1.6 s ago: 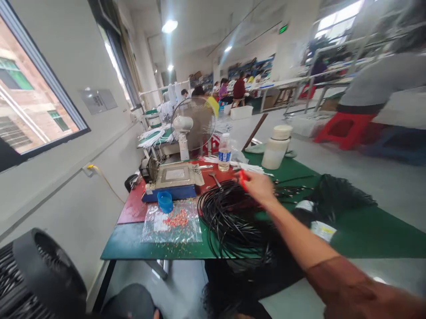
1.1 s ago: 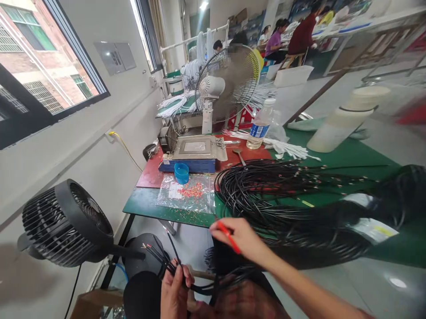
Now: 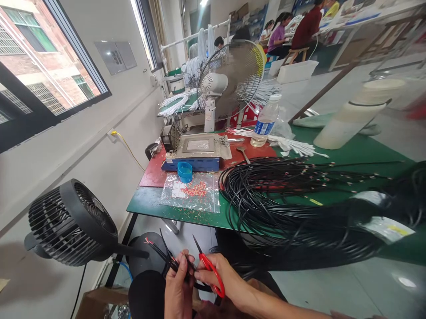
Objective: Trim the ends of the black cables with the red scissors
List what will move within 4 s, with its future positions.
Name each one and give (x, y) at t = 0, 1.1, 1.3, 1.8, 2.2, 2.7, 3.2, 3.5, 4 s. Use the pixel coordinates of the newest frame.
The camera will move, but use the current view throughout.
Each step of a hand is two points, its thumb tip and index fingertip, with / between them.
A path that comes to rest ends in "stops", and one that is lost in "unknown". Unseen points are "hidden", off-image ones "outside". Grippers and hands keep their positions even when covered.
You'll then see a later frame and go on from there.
red-handled scissors: (208, 265) (213, 272) (213, 272) (213, 264) (205, 253) stops
small bunch of black cables: (170, 261) (173, 266) stops
left hand: (185, 258)/(186, 253) (191, 259)/(193, 267) (191, 258)/(193, 268) (192, 262)/(191, 257) (194, 264)/(196, 265) (194, 263)/(196, 273) (193, 264)/(195, 268) (192, 263)/(193, 265) (190, 262)/(191, 269)
right hand: (193, 273)/(201, 276) (204, 275)/(218, 280) (204, 274)/(221, 282) (205, 269)/(222, 276) (192, 255)/(201, 268) (192, 254)/(202, 270) (192, 253)/(202, 269) (193, 256)/(200, 270) (194, 253)/(197, 270)

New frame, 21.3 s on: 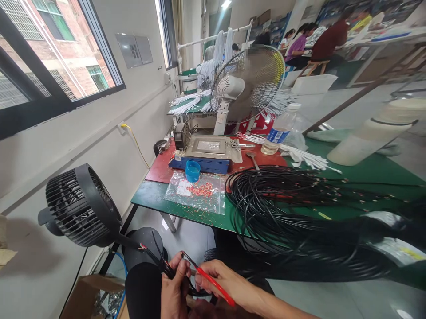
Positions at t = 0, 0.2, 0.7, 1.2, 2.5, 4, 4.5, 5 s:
right hand: (194, 279)/(201, 293) (193, 279)/(200, 294) (194, 269)/(198, 290) (194, 277)/(201, 296) (196, 272)/(201, 293) (195, 275)/(202, 297) (201, 270)/(206, 295) (200, 276)/(205, 300)

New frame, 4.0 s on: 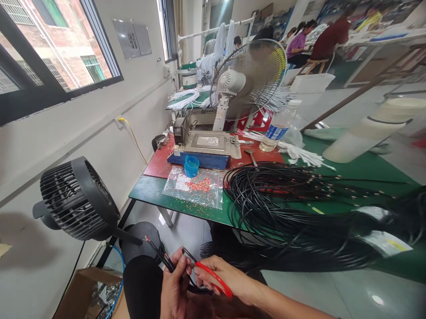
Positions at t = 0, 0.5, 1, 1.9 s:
right hand: (193, 267)/(200, 287) (199, 261)/(203, 286) (198, 267)/(202, 289) (199, 271)/(203, 276)

